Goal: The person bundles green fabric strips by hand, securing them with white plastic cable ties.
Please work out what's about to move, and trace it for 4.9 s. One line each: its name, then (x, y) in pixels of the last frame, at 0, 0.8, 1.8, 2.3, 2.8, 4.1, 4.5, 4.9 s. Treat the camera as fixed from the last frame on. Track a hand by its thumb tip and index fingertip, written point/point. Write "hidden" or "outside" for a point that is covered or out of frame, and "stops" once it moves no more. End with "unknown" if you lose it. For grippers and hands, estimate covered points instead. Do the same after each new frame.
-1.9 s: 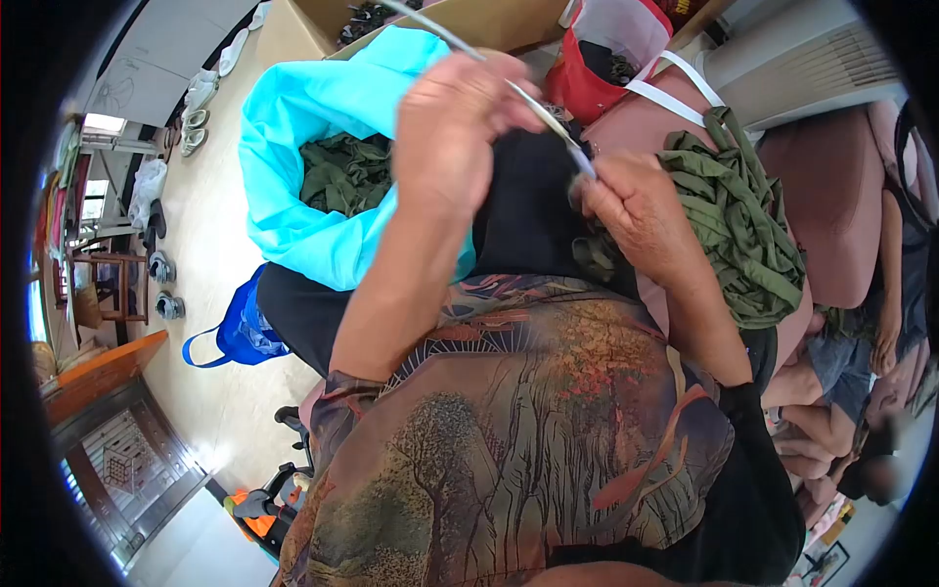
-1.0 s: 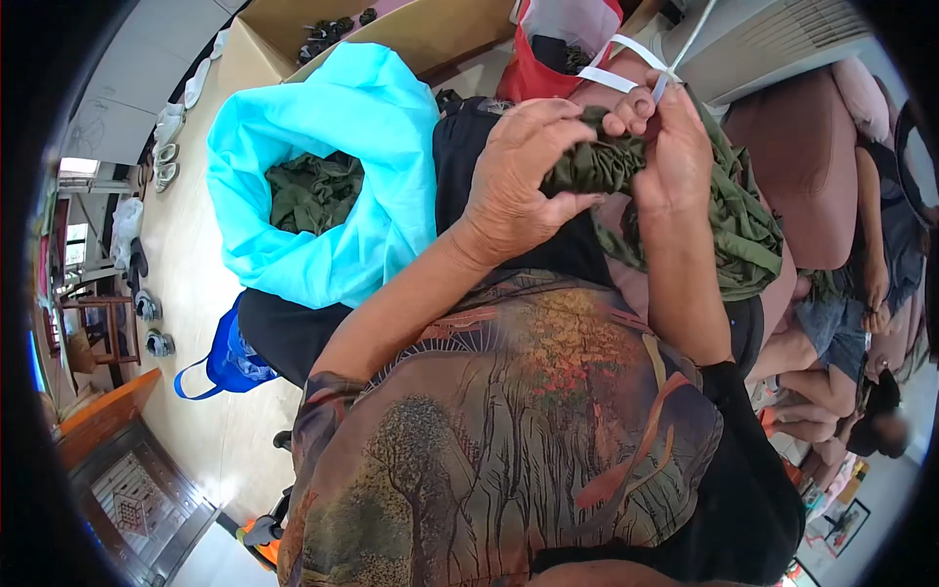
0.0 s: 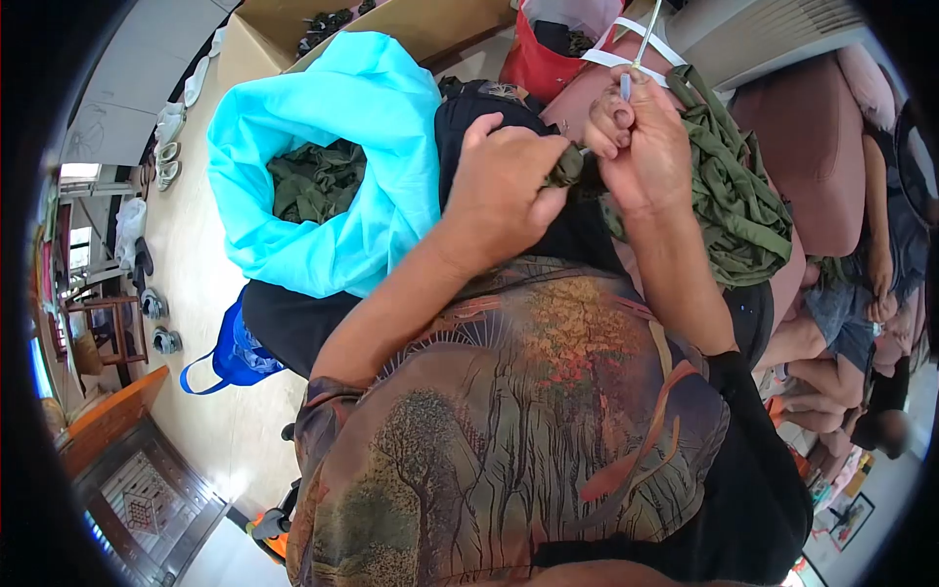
thin metal threading rod: (648, 29) (585, 75) (651, 120) (641, 135) (604, 162) (578, 173) (571, 177) (685, 200)
gathered green fabric scrunchie: (565, 167) (489, 188) hidden hidden (492, 225) hidden (501, 222) (488, 216)
ruffled green fabric tube: (566, 161) (528, 158) (537, 149) stops
white elastic band: (625, 88) (565, 165) (550, 155) (550, 157) (545, 156) (555, 175) stops
left hand: (559, 191)/(562, 152) (474, 236)/(476, 207) (548, 183)/(553, 176) (531, 172)/(546, 168) (529, 171)/(538, 179) (534, 170)/(532, 158) (533, 175)/(537, 171) (527, 178)/(526, 174)
right hand: (638, 72)/(617, 73) (582, 131)/(561, 138) (572, 152)/(567, 151) (571, 159)/(562, 154) (572, 161)/(582, 138) (585, 182)/(578, 173) (572, 185)/(574, 173) (567, 184)/(577, 173)

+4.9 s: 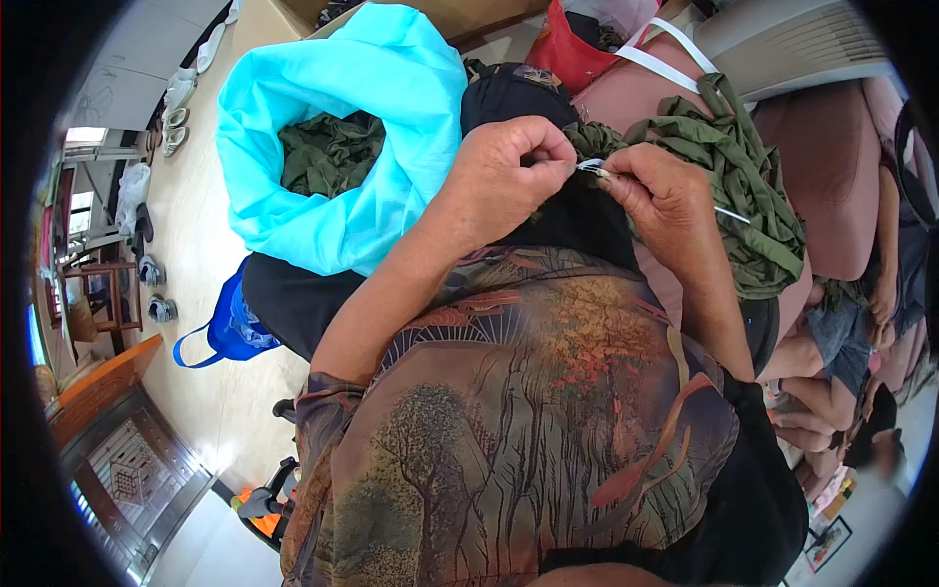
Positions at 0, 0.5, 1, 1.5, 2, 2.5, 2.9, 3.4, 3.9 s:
thin metal threading rod: (722, 211) (714, 265) (652, 244) (676, 308) hidden hidden hidden hidden hidden
gathered green fabric scrunchie: (519, 205) (503, 196) (488, 188) (534, 214) (522, 201) (577, 213) (556, 203) (528, 193) hidden
ruffled green fabric tube: (593, 139) (593, 139) (593, 139) (593, 139) (599, 151) (613, 161) (645, 160) hidden hidden
white elastic band: (588, 166) (580, 154) (612, 183) (565, 175) (517, 139) (602, 191) (574, 184) (573, 189) (568, 223)
left hand: (564, 169)/(563, 165) (559, 159)/(564, 153) (593, 208)/(596, 205) (546, 170)/(555, 159) (505, 147)/(510, 155) (585, 190)/(579, 185) (489, 240)/(485, 234) (525, 224)/(522, 216) (544, 223)/(536, 212)
right hand: (605, 180)/(616, 170) (595, 173)/(610, 170) (620, 115)/(619, 118) (660, 249)/(663, 248) (604, 192)/(610, 162) (587, 168)/(601, 158) (660, 165)/(661, 157) (605, 186)/(607, 165) (567, 201)/(568, 194)

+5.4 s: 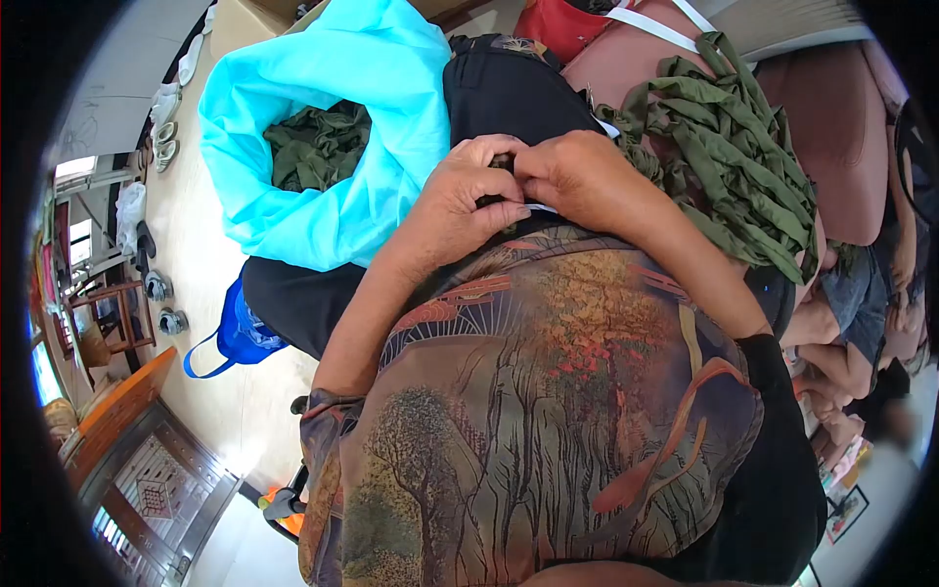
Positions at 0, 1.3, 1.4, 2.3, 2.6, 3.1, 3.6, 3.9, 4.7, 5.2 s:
gathered green fabric scrunchie: (499, 169) (509, 188) (511, 192) (509, 195) (531, 208) (438, 184) (484, 196) (502, 190) (471, 187) (493, 217)
white elastic band: (538, 207) (524, 207) (533, 214) (558, 183) (558, 210) (514, 184) (530, 175) (524, 172) (510, 165) (523, 164)
left hand: (522, 214)/(517, 200) (515, 197)/(526, 160) (521, 215)/(535, 180) (474, 178)/(470, 134) (517, 209)/(520, 184) (392, 180)/(386, 161) (453, 191)/(446, 171) (492, 193)/(486, 171) (443, 193)/(447, 175) (518, 174)/(507, 161)
right hand: (530, 190)/(535, 182) (549, 191)/(556, 189) (548, 194)/(556, 192) (564, 173)/(575, 170) (561, 202)/(570, 195) (555, 193)/(568, 184) (536, 181)/(550, 174) (531, 181)/(539, 169) (534, 162)/(538, 160) (537, 160)/(542, 159)

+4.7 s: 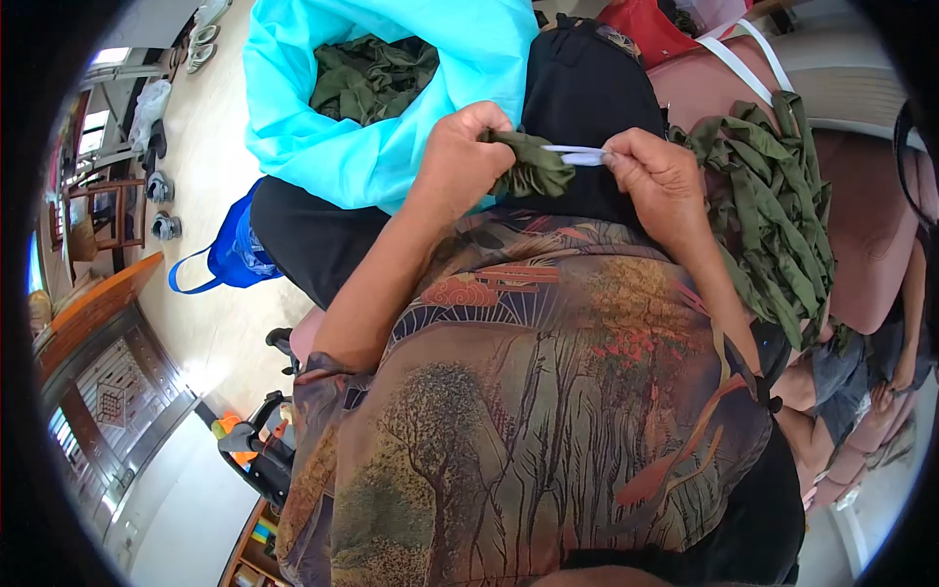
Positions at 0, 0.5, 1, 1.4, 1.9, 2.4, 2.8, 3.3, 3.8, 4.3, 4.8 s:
gathered green fabric scrunchie: (531, 164) (551, 203) (544, 188) (537, 199) (525, 193) (559, 202) (501, 184) (513, 187) (575, 183) (643, 175) (626, 173)
ruffled green fabric tube: hidden hidden hidden hidden hidden hidden (669, 213) (667, 209) (669, 158) (669, 107) (669, 107)
white elastic band: (580, 156) (597, 160) (583, 165) (586, 166) (573, 160) (600, 157) (593, 152) (593, 151) (615, 113) (657, 107) (644, 102)
left hand: (500, 162)/(509, 144) (590, 168)/(582, 151) (550, 173)/(559, 160) (584, 166)/(584, 163) (536, 168)/(541, 166) (598, 173)/(589, 170) (542, 154)/(543, 154) (554, 154)/(552, 159) (618, 124)/(624, 133) (662, 117)/(680, 106) (642, 115)/(653, 95)
right hand: (607, 161)/(611, 161) (611, 160)/(617, 161) (613, 159)/(619, 160) (608, 158)/(613, 159) (613, 153)/(616, 161) (610, 163)/(614, 167) (659, 169)/(652, 167) (647, 166)/(647, 165) (632, 154)/(644, 147) (667, 148)/(667, 132) (658, 162)/(660, 151)

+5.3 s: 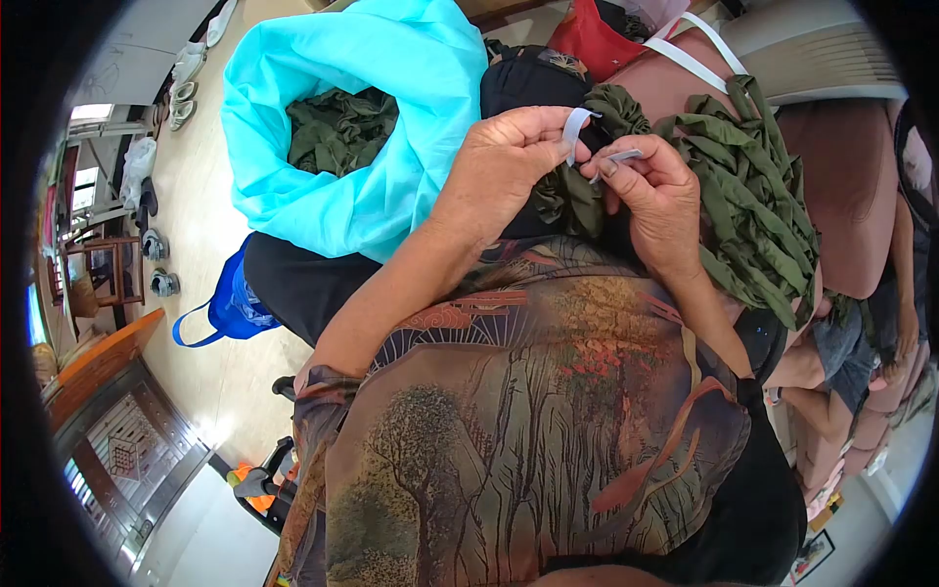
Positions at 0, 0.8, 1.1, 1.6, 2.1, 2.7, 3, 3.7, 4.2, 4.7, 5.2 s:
gathered green fabric scrunchie: (569, 198) (572, 223) (576, 223) (558, 222) (550, 216) (561, 231) (568, 230) (566, 230) (567, 228) (551, 226) (556, 228)
white elastic band: (577, 129) (591, 159) (596, 163) (598, 162) (581, 151) (588, 172) (595, 166) (593, 165) (595, 163) (586, 162) (594, 161)
small black thread snips: hidden hidden hidden hidden hidden hidden (662, 294) (674, 264) (691, 262) (600, 208) (591, 203)
left hand: (575, 141)/(588, 120) (565, 168)/(579, 112) (574, 175)/(575, 168) (574, 174)/(574, 179) (561, 173)/(570, 175) (565, 200)/(572, 199) (569, 192)/(575, 185) (565, 189)/(575, 182) (573, 187)/(580, 187) (560, 184)/(569, 183) (570, 188)/(572, 192)
right hand: (606, 160)/(605, 155) (596, 166)/(588, 160) (601, 156)/(600, 164) (601, 160)/(606, 171) (587, 182)/(592, 185) (606, 212)/(604, 201) (706, 282)/(708, 272) (664, 290)/(677, 288) (676, 285)/(686, 258) (607, 248)/(604, 219) (593, 238)/(593, 211)

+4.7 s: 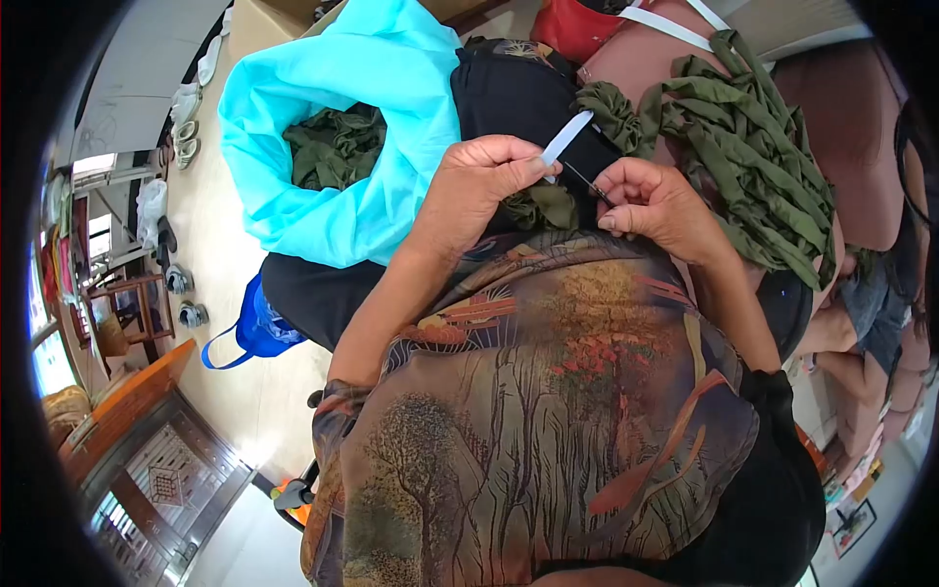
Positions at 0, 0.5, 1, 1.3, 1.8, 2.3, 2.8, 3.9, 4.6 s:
gathered green fabric scrunchie: (540, 207) (545, 209) (546, 210) (547, 211) (542, 210) (568, 206) (559, 193) (535, 191) (549, 199)
white elastic band: (565, 138) (573, 136) (574, 138) (575, 138) (554, 170) (567, 182) (556, 145) (565, 179) (568, 145)
small black thread snips: (587, 182) (575, 178) (573, 176) (574, 176) (625, 183) hidden hidden hidden hidden
left hand: (542, 164)/(552, 162) (553, 166)/(557, 170) (554, 168)/(557, 175) (556, 170)/(556, 178) (550, 167)/(555, 174) (565, 183)/(569, 178) (555, 160)/(561, 152) (526, 146)/(533, 145) (557, 147)/(562, 142)
right hand: (603, 223)/(597, 193) (586, 213)/(583, 187) (584, 207)/(579, 186) (585, 204)/(579, 187) (632, 216)/(632, 195) (666, 221)/(669, 199) (561, 168)/(563, 156) (585, 165)/(581, 170) (559, 156)/(556, 151)

